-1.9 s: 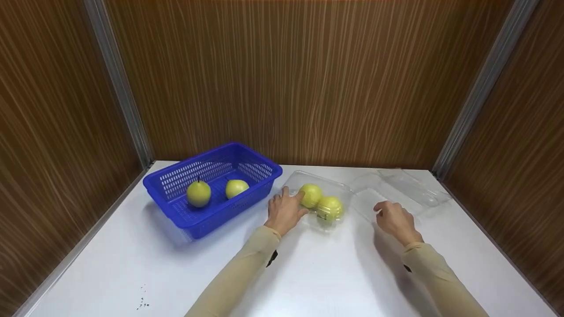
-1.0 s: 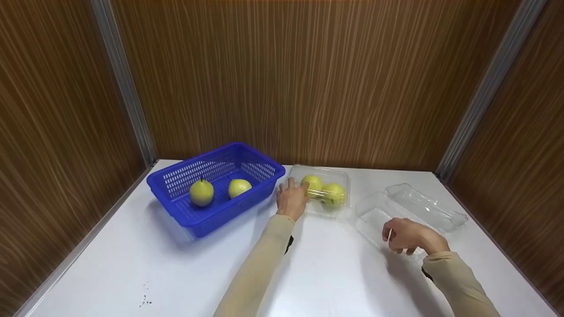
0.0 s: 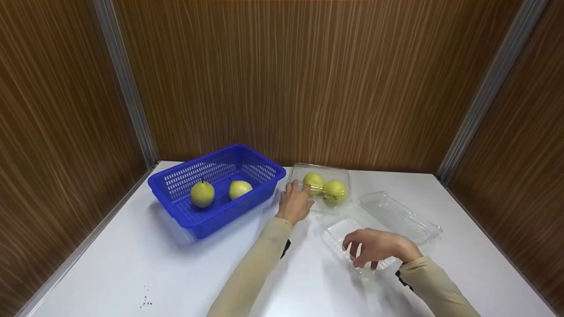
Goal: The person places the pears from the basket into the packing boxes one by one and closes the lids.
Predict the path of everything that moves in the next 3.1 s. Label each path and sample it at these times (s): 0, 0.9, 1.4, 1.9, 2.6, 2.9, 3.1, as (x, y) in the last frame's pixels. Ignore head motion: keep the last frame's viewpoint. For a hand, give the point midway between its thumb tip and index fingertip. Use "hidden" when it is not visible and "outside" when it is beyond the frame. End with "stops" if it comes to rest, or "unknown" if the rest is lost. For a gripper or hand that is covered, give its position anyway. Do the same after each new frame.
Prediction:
clear plastic clamshell box: (379, 232) (384, 241) (360, 233) (363, 223) (357, 227) (355, 230) (352, 230)
left hand: (316, 192) (335, 221) (321, 217) (308, 217) (301, 214) (298, 208) (298, 204)
right hand: (353, 256) (390, 223) (376, 206) (364, 213) (334, 258) (331, 276) (326, 275)

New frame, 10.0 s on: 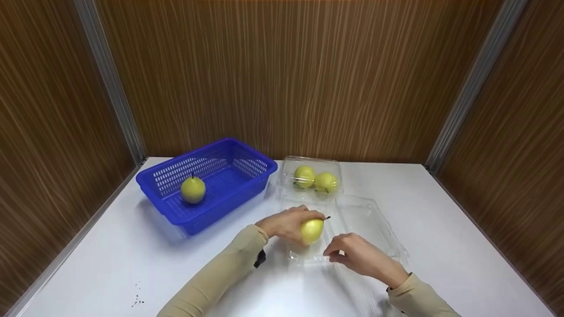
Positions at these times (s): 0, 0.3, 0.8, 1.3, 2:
yellow pear: (311, 230) (313, 238) (313, 238) (311, 242) (305, 221)
left hand: (320, 230) (321, 238) (318, 237) (318, 237) (302, 201)

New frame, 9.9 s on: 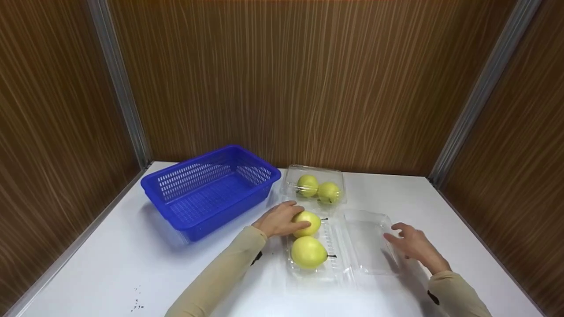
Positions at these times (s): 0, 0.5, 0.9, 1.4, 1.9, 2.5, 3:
clear plastic clamshell box: (344, 244) (347, 239) (347, 238) (340, 234) (323, 230) (315, 237) (317, 238)
left hand: (312, 218) (312, 216) (312, 216) (311, 214) (299, 197) (283, 189) (290, 195)
right hand: (393, 230) (403, 210) (404, 195) (385, 187) (344, 190) (304, 218) (293, 237)

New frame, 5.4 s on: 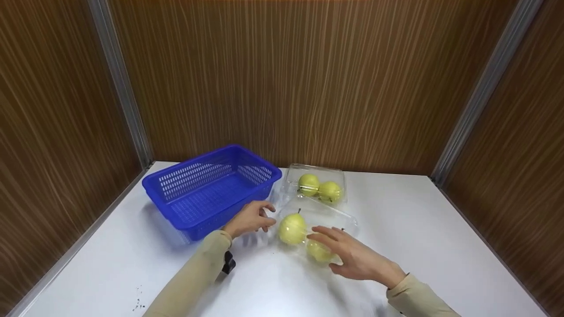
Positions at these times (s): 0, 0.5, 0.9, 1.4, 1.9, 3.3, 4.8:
yellow pear: (322, 247) (322, 234) (328, 234) (328, 234) (328, 234) (327, 234) (334, 235)
left hand: (280, 216) (281, 220) (283, 222) (283, 222) (285, 223) (283, 226) (288, 226)
right hand: (322, 249) (342, 232) (354, 237) (355, 232) (354, 234) (354, 234) (360, 234)

